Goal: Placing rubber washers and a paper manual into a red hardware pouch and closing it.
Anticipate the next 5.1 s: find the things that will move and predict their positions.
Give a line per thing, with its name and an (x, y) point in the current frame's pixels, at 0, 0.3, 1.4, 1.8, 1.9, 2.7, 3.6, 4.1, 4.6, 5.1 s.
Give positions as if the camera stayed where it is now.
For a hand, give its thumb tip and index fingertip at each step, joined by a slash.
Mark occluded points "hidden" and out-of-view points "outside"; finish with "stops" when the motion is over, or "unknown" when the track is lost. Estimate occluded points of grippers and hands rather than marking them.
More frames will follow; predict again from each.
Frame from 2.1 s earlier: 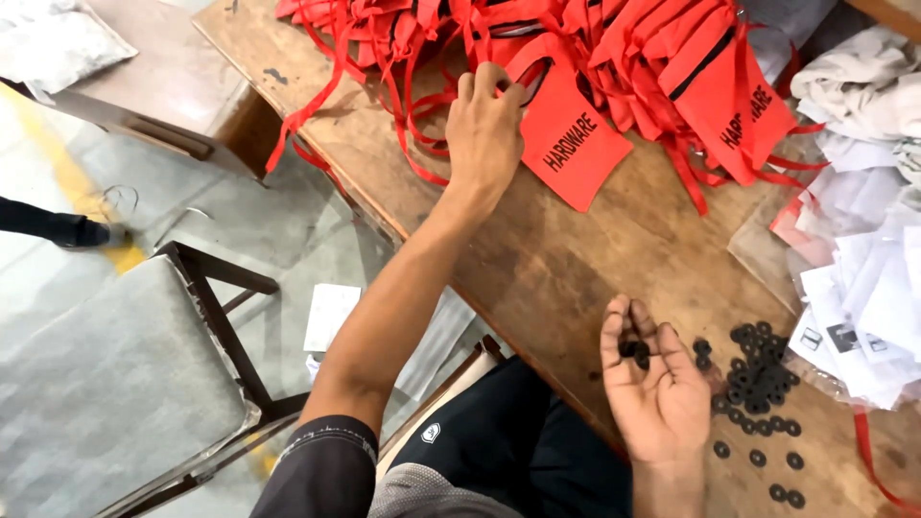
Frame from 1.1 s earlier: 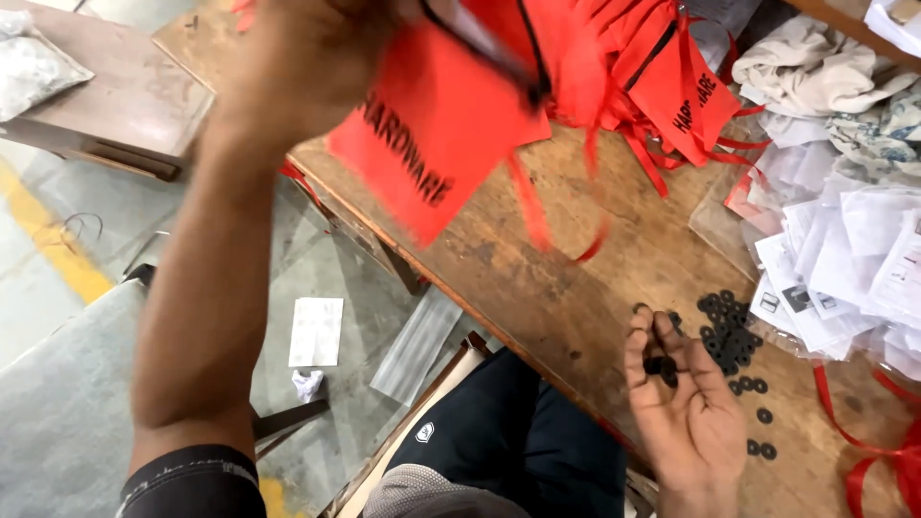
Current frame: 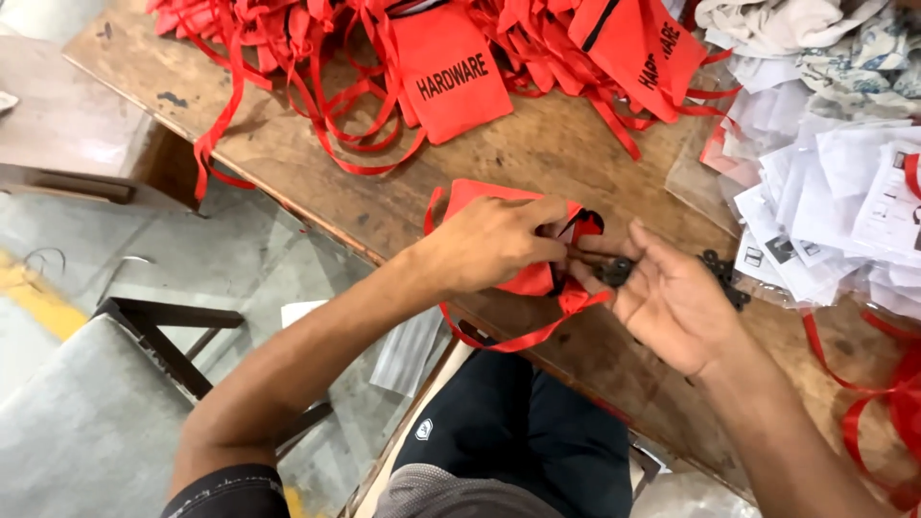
red HARDWARE zip pouch: (504, 230) (505, 222) (543, 234) (548, 241) (547, 242) (533, 221) stops
handful of black rubber washers: (616, 270) (577, 247) hidden hidden hidden hidden hidden hidden hidden hidden
paper manual in clear plastic sleeve: (885, 194) (885, 194) (873, 189) (878, 197) outside (699, 248) (670, 274) (673, 292) (693, 342) (686, 359)
left hand: (534, 260)/(551, 258) (544, 268)/(561, 260) (546, 241)/(568, 237) (547, 254)/(569, 246) (545, 254)/(570, 246) (638, 288)/(646, 263) (600, 267)/(639, 250) (644, 312)/(653, 259) (639, 328)/(656, 282) (626, 334)/(655, 303)
right hand: (643, 220)/(594, 237) (612, 191)/(568, 214) (833, 239)/(908, 194) outside outside (773, 232)/(774, 220) (725, 271)/(712, 284) (692, 307)/(703, 274) (692, 338)/(695, 305) (728, 361)/(705, 326)

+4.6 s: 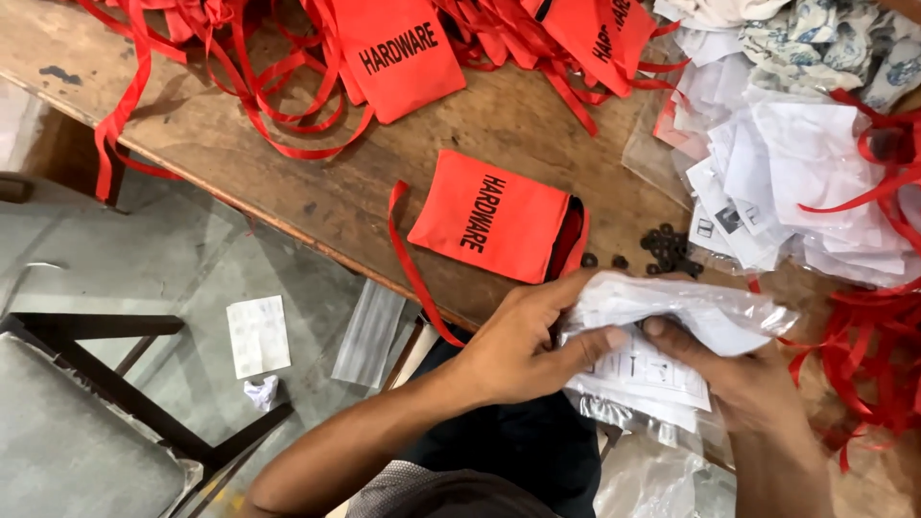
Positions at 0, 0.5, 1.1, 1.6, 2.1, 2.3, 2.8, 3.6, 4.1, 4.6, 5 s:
red HARDWARE zip pouch: (497, 216) (497, 216) (497, 216) (497, 216) (511, 208) (508, 207) (509, 203) (510, 199) (508, 211) (516, 209) (510, 224)
paper manual in clear plastic sleeve: (665, 345) (659, 366) (629, 358) (626, 383) (651, 280) (620, 266) (585, 264) (593, 256) (568, 249) (557, 261) (550, 269)
left hand: (611, 332)/(626, 282) (598, 338)/(626, 308) (589, 342)/(615, 324) (570, 375)/(622, 356) (564, 245)/(552, 221) (553, 234)/(543, 228) (551, 229)/(545, 224) (559, 247)/(570, 210) (570, 247)/(579, 223) (571, 252)/(577, 221) (548, 247)/(566, 198)
right hand: (659, 330)/(661, 295) (695, 355)/(672, 319) (650, 366)/(667, 327) (599, 394)/(629, 312) (650, 266)/(648, 232) (619, 245)/(612, 215) (583, 246)/(575, 211) (601, 289)/(621, 229) (570, 259)/(553, 240) (566, 256)/(554, 246) (574, 285)/(565, 266)

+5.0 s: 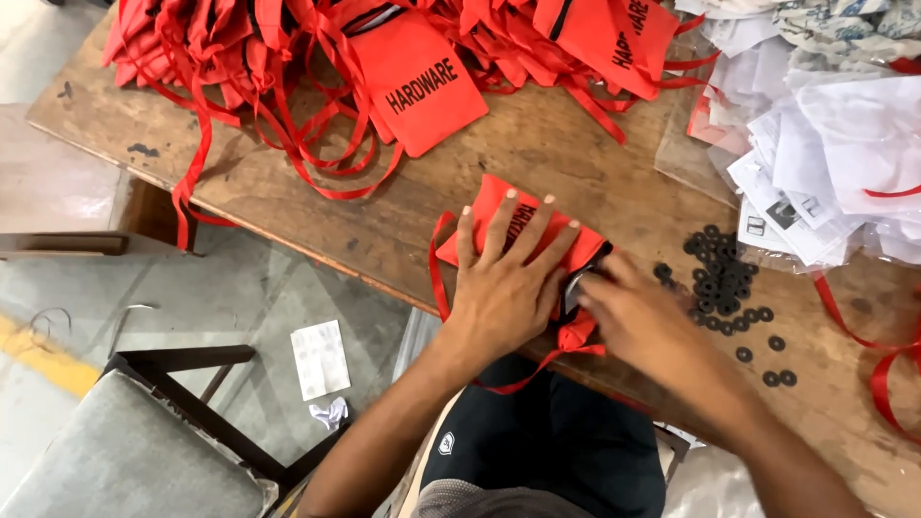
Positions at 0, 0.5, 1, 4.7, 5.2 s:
red HARDWARE zip pouch: (525, 252) (524, 249) (523, 256) outside outside
right hand: (600, 307)/(589, 288) (636, 303)/(592, 268) (641, 291)/(597, 261) outside outside

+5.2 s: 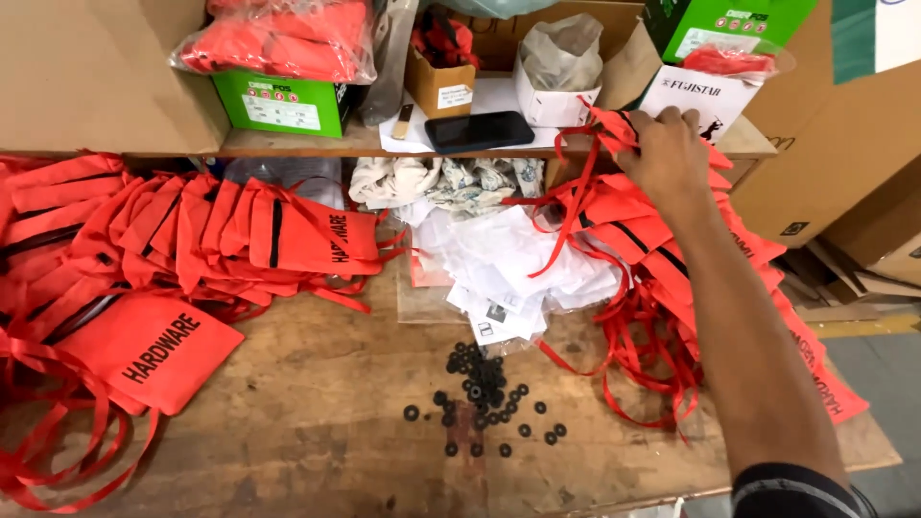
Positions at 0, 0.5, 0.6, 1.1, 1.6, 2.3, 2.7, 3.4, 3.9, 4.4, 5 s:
red HARDWARE zip pouch: (655, 144) (650, 170) (650, 170) (650, 170) hidden hidden hidden hidden hidden hidden hidden
red HARDWARE zip pouch: (314, 237) (314, 237) (314, 237) (314, 237) (314, 237) (244, 236) (266, 281) (245, 476) (270, 457) stops
right hand: (628, 159)/(640, 122) (676, 165)/(735, 117) (698, 174)/(731, 133) (523, 385)/(510, 365) (445, 382)/(435, 368) (305, 242)/(316, 241) (316, 233)/(320, 242) (330, 406)/(290, 423) (453, 373)/(434, 366) (458, 408)/(439, 394) (449, 405)/(445, 398)

